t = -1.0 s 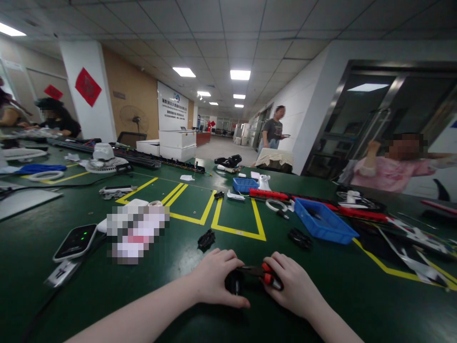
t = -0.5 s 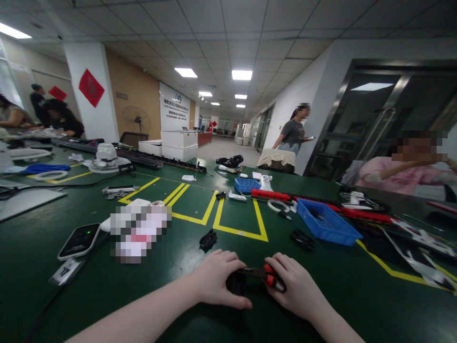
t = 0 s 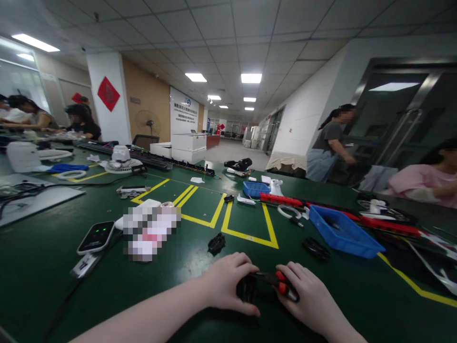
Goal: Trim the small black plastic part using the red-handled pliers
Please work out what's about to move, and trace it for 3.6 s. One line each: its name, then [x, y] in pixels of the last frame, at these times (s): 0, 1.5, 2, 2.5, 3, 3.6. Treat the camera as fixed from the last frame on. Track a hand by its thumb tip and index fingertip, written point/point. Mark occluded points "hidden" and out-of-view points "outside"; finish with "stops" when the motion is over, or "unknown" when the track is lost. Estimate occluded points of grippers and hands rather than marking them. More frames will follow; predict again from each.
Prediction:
right hand: [282, 287]/[275, 268] [283, 291]/[277, 275] [282, 291]/[279, 278] [281, 290]/[279, 277] [274, 292]/[279, 277] [277, 289]/[281, 274]

